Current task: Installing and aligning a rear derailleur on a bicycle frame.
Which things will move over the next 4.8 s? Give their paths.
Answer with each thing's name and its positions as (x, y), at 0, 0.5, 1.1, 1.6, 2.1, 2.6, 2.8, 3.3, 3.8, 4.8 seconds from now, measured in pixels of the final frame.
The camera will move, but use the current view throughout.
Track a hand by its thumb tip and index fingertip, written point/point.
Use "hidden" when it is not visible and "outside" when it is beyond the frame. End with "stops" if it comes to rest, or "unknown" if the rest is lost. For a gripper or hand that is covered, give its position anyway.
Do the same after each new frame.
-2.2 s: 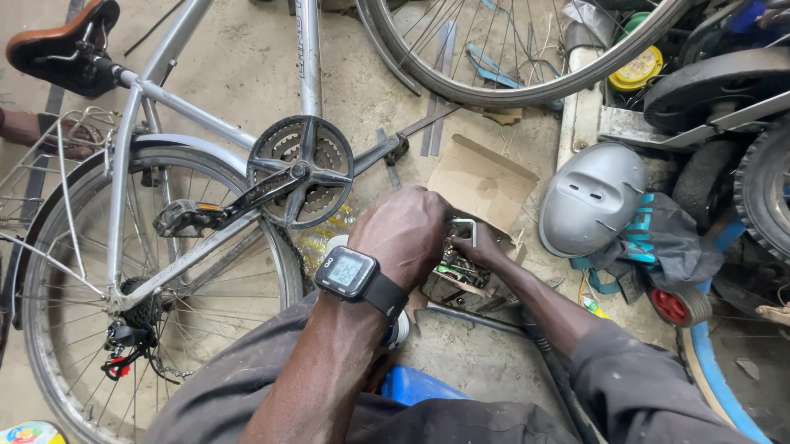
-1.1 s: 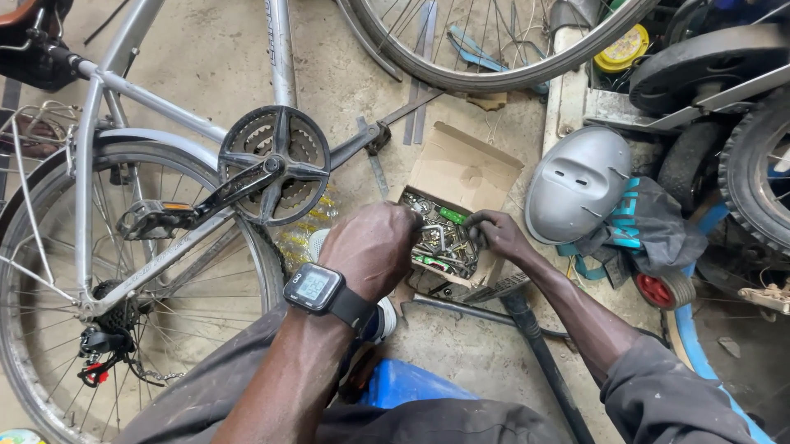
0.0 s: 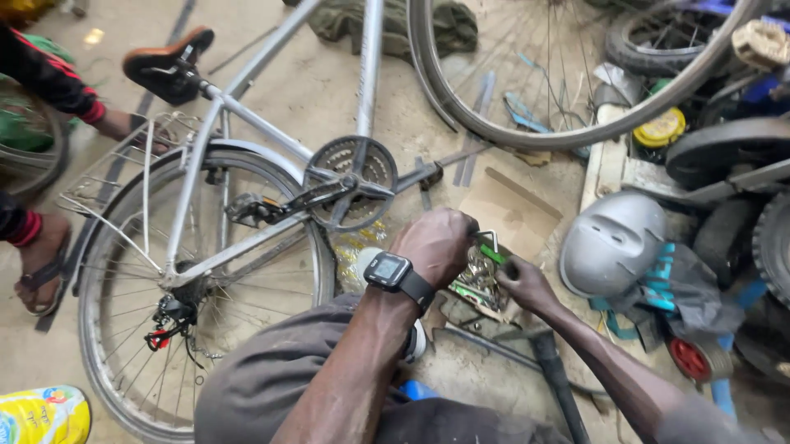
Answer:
black rear derailleur with red pulley: (172, 317) (172, 317) (164, 318) (203, 303) (202, 306) (206, 304) (200, 309) (201, 312) (215, 303) (227, 303)
silver hex key: (490, 238) (276, 293) (35, 349) (120, 321) (112, 325) (127, 326) (119, 328) (133, 330) (138, 326) (146, 317)
dark hex key: hidden (398, 261) (37, 324) hidden hidden hidden hidden hidden hidden hidden
green-handled tool: (492, 254) (479, 344) hidden hidden hidden hidden hidden hidden hidden hidden
left hand: (468, 241)/(474, 248) (298, 284)/(309, 268) (58, 328)/(63, 326) (129, 306)/(129, 305) (117, 308)/(123, 310) (128, 312)/(136, 306) (119, 313)/(132, 310) (140, 319)/(143, 305) (149, 317)/(150, 314) (165, 318)/(158, 318)
right hand: (493, 284)/(499, 278) (443, 237)/(437, 237) (0, 315)/(4, 306) (100, 310)/(103, 311) (99, 305)/(105, 306) (107, 309)/(108, 309) (110, 314)/(104, 311) (104, 327)/(111, 316) (92, 320)/(114, 306) (113, 313)/(120, 313)

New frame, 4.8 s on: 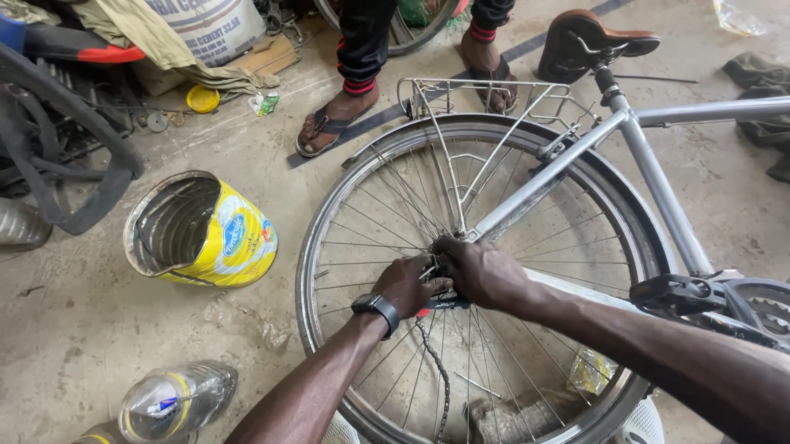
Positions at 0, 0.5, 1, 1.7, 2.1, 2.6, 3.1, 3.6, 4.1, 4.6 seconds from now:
silver hex key: (428, 270) (425, 268) (419, 256) stops
dark hex key: hidden (463, 261) (439, 248) (450, 258) (457, 263) (459, 262) (461, 260) (459, 261) (456, 262) hidden
right hand: (444, 261)/(436, 260) (444, 282)/(439, 268) (430, 242)/(428, 237) (447, 270)/(453, 272) (449, 271)/(439, 275) (428, 250)/(437, 258) (452, 250)/(448, 255) (450, 259)/(468, 276) (460, 277)/(441, 270) (428, 250)/(429, 247)

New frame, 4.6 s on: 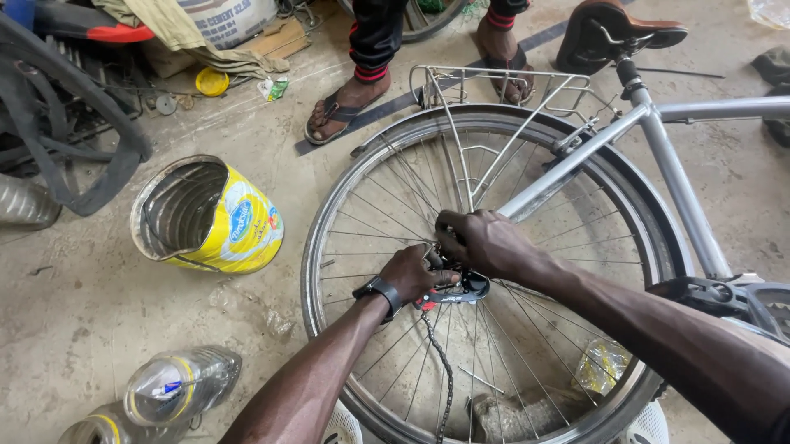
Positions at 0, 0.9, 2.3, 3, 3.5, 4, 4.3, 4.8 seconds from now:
black rear derailleur with red pulley: (462, 285) (457, 284) (458, 285) (449, 278) (440, 278) (455, 286) stops
silver hex key: (427, 252) (428, 250) (426, 251) (416, 245) (413, 243) (418, 254) (425, 260) (425, 259)
dark hex key: hidden hidden hidden (498, 264) (463, 252) hidden hidden hidden
left hand: (463, 277)/(440, 268) (462, 278)/(439, 268) (463, 276)/(442, 274) (433, 268)/(425, 264) (423, 260)/(425, 254) (438, 278)/(435, 274) (444, 289)/(435, 284) (445, 290)/(433, 285)
right hand: (439, 242)/(440, 239) (454, 257)/(451, 260) (441, 250)/(458, 259) (447, 250)/(454, 252) (448, 250)/(464, 256) (447, 255)/(465, 256) (450, 244)/(469, 259) (444, 240)/(464, 257)

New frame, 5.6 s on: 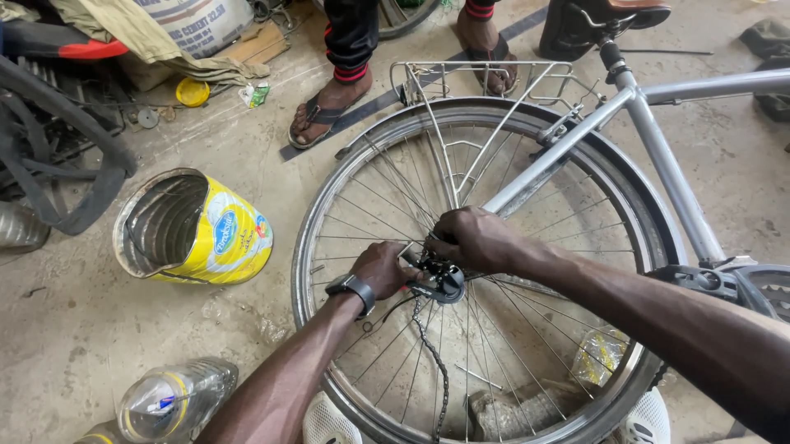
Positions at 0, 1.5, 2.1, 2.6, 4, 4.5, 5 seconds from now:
left hand: (421, 276)/(419, 268) (410, 267)/(412, 258) (414, 267)/(416, 256) (412, 266)/(406, 262) (415, 270)/(406, 271) (416, 262)/(413, 251) (411, 259)/(413, 250)
right hand: (432, 253)/(451, 258) (452, 257)/(448, 255) (446, 258)/(450, 255) (448, 268)/(448, 266) (457, 275)/(443, 267) (455, 270)/(460, 265) (450, 273)/(452, 264)

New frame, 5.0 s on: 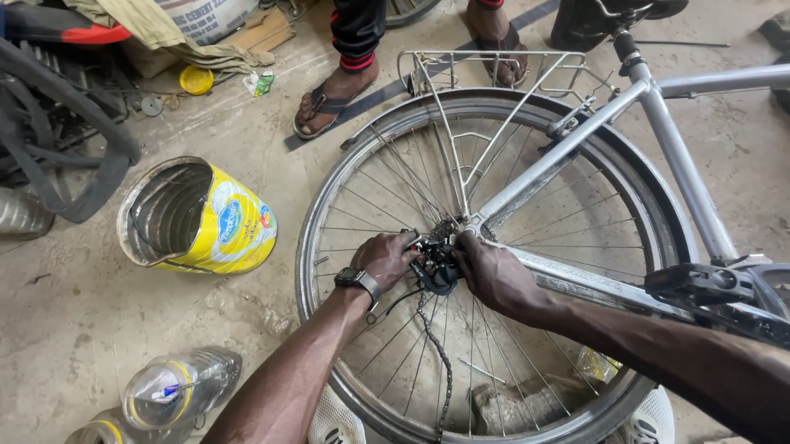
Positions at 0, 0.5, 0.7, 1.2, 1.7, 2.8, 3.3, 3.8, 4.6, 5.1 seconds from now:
black rear derailleur with red pulley: (437, 266) (437, 268) (438, 267) (440, 265) (435, 273) (437, 270) (437, 277) (458, 271) (439, 269) (455, 270)
silver hex key: (412, 242) (413, 242) (413, 239) (413, 241) (411, 243) (407, 247) (407, 257) (424, 275) (413, 246) (425, 267)
dark hex key: hidden hidden hidden hidden hidden hidden hidden (479, 234) (462, 226) hidden
left hand: (414, 255)/(416, 245) (414, 256)/(415, 245) (412, 252)/(413, 243) (418, 262)/(416, 250) (413, 256)/(411, 246) (412, 265)/(408, 257) (421, 271)/(413, 263) (437, 293)/(426, 292) (421, 265)/(421, 253) (434, 288)/(425, 290)
right hand: (454, 269)/(456, 260) (461, 272)/(455, 261) (465, 274)/(457, 258) (461, 231)/(453, 226) (457, 257)/(459, 255) (456, 263)/(457, 260) (438, 224)/(446, 234) (485, 250)/(485, 244) (464, 238)/(465, 237) (454, 236)/(435, 248)

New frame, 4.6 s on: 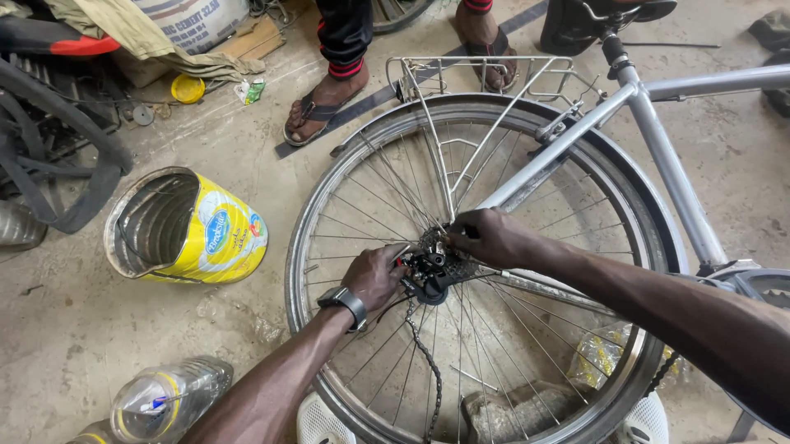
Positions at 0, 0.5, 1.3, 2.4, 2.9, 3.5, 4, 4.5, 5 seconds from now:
black rear derailleur with red pulley: (427, 275) (443, 276) (444, 279) (443, 294) (447, 292) (447, 293) (447, 290) stops
silver hex key: (401, 252) (412, 273) hidden hidden hidden hidden hidden hidden hidden
left hand: (409, 271)/(409, 258) (421, 294)/(412, 296) (412, 302)/(399, 293) (430, 354)/(428, 355) (435, 357)/(429, 362) (425, 354)/(416, 332) (422, 348)/(412, 325) (415, 343)/(408, 316) (417, 342)/(408, 311)
right hand: (449, 244)/(451, 243) (439, 243)/(420, 255) (465, 295)/(459, 283) (452, 306)/(458, 303) (433, 251)/(425, 246) (419, 258)/(428, 263) (421, 255)/(426, 260) (421, 254)/(426, 259) (413, 257)/(429, 259)

